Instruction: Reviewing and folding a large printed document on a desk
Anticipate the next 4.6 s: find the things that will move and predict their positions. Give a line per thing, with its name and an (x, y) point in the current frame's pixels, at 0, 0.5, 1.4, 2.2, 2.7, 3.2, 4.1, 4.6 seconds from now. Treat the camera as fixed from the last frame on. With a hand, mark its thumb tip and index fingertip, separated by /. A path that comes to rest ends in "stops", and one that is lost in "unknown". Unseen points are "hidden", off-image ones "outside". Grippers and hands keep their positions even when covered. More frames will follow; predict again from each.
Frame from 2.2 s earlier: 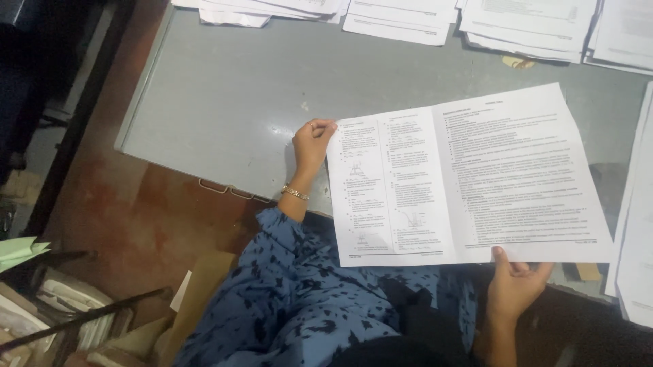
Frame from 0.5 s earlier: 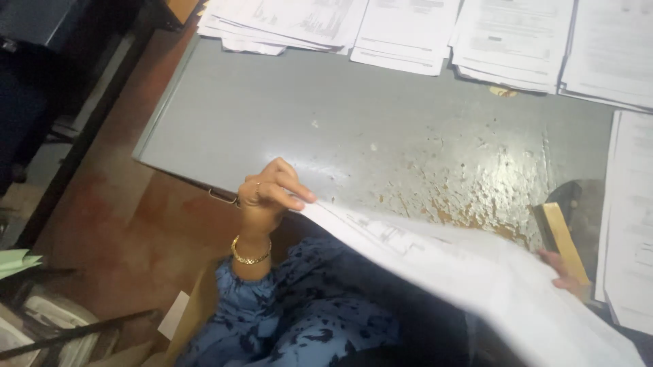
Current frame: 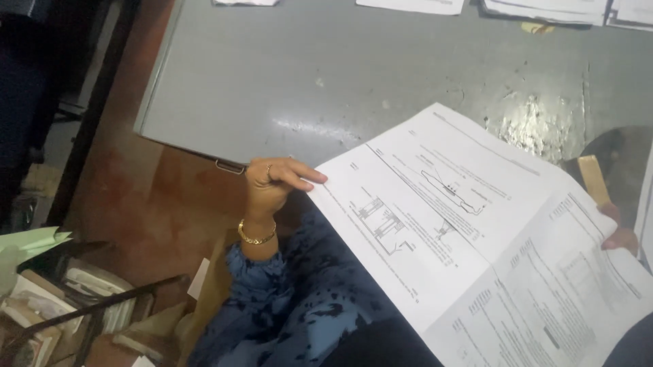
large printed paper sheet: (495, 250) (479, 196) (409, 108) (407, 111) (410, 111) (413, 112) stops
left hand: (317, 182)/(310, 196) (302, 137)/(306, 148) (312, 132)/(291, 121) (303, 139)/(295, 130) (302, 138)/(299, 129) (302, 138)/(301, 128) (326, 104)/(306, 99) (336, 114)/(300, 109)

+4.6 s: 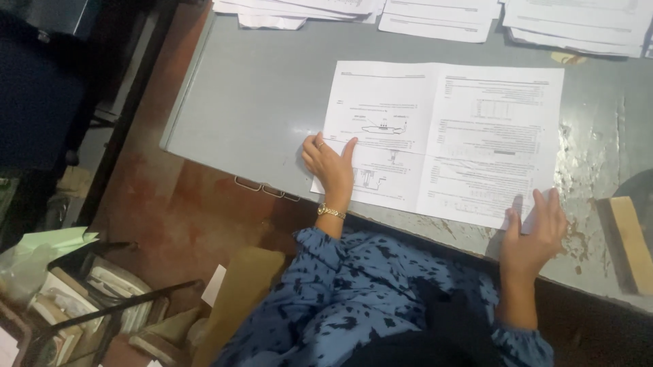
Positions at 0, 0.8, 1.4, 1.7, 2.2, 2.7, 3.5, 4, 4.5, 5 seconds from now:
large printed paper sheet: (437, 141) (438, 140) (463, 162) (467, 162) (468, 162) (458, 151) (365, 111) (418, 73) (447, 124) (469, 150)
left hand: (355, 140)/(318, 133) (330, 142)/(329, 141) (351, 170)/(347, 168) (372, 185)/(360, 176) (371, 175)/(362, 177) (369, 168)/(363, 172) (313, 184)/(288, 175) (232, 76)/(235, 68) (325, 154)/(324, 158) (350, 209)/(358, 224)
right hand: (515, 211)/(534, 192) (515, 211)/(532, 194) (424, 212)/(423, 197) (425, 214)/(425, 197) (421, 218)/(421, 203) (412, 225)/(416, 205) (508, 247)/(525, 227) (543, 259)/(575, 239) (516, 282)/(561, 268) (417, 240)/(397, 219)

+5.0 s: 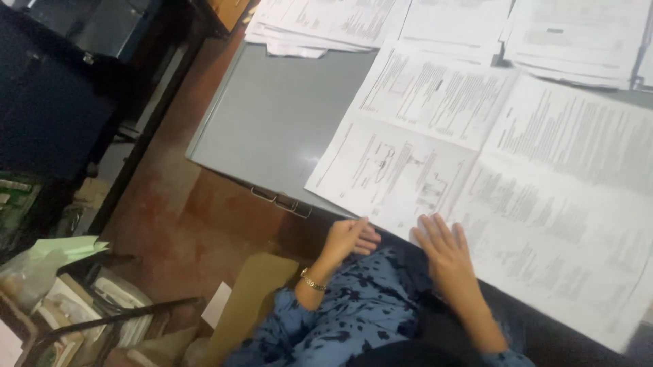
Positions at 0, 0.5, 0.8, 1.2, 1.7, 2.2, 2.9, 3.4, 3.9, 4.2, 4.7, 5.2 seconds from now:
large printed paper sheet: (485, 168) (448, 168) (445, 175) (446, 175) (445, 181) (444, 179) (447, 182) (451, 173) (450, 176) (451, 174) (452, 168) (446, 169)
left hand: (369, 220)/(375, 236) (406, 223)/(409, 197) (389, 217)/(398, 195) (397, 198)/(401, 171) (394, 197)/(393, 167) (369, 187)/(370, 160) (332, 136)/(313, 136) (331, 131)/(320, 132) (337, 134)/(326, 136) (342, 133)/(330, 133) (342, 132)/(331, 134) (390, 171)/(396, 161)
right hand: (433, 254)/(414, 232) (420, 259)/(395, 240) (403, 242)/(398, 223) (414, 188)/(416, 164) (412, 196)/(416, 170) (415, 199)/(418, 172) (412, 201)/(416, 173) (416, 194)/(419, 169) (414, 179)/(413, 166) (414, 178)/(401, 166) (420, 177)/(403, 161) (416, 171)/(403, 152)

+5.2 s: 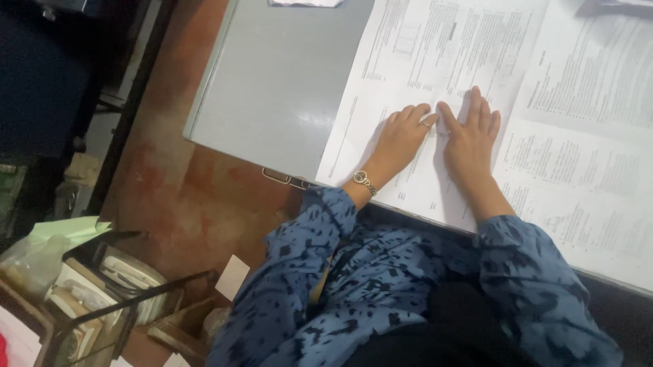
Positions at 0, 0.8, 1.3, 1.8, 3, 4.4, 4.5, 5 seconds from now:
left hand: (427, 129)/(434, 118) (419, 131)/(422, 131) (401, 181)/(400, 179) (402, 174)/(403, 173) (426, 167)/(429, 148) (461, 165)/(471, 148) (465, 165)/(474, 148) (471, 165)/(477, 146)
right hand: (457, 128)/(441, 106) (451, 130)/(435, 107) (448, 127)/(432, 106) (447, 127)/(431, 106) (442, 127)/(431, 106) (489, 114)/(485, 110) (495, 108)/(492, 106) (501, 97)/(500, 102)

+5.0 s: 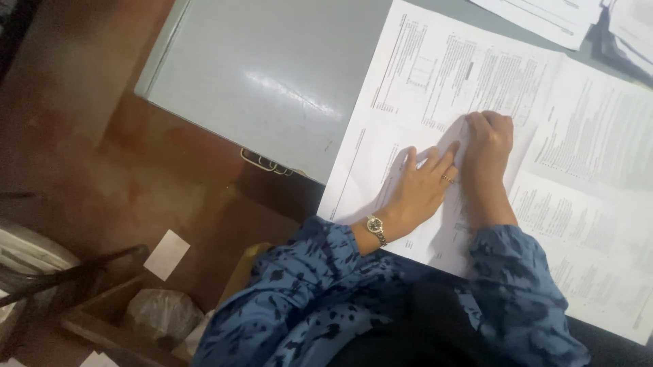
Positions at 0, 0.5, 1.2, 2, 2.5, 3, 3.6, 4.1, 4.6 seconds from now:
left hand: (443, 186)/(451, 169) (441, 189)/(450, 169) (441, 194)/(451, 175) (442, 197)/(451, 176) (435, 205)/(443, 164) (422, 197)/(427, 150) (439, 213)/(461, 184) (453, 233)/(459, 185) (457, 243)/(466, 193)
right hand: (472, 120)/(470, 124) (475, 113)/(472, 118) (490, 104)/(484, 108) (470, 136)/(467, 141) (454, 162)/(451, 159) (455, 199)/(476, 175) (447, 188)/(463, 165) (461, 164)/(474, 135) (498, 84)/(509, 55)

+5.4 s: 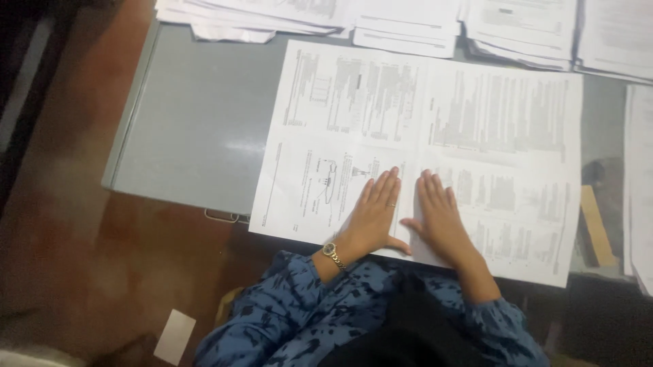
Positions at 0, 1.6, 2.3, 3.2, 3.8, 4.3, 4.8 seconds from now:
large printed paper sheet: (420, 161) (443, 216) (462, 90) (632, 152) (539, 182) (445, 173) (429, 186)
left hand: (410, 256)/(399, 181) (384, 280)/(403, 279) unknown
right hand: (401, 223)/(418, 180) (572, 251)/outside outside outside (632, 248)/(617, 265) (465, 276)/(433, 265) (457, 286)/(421, 258)

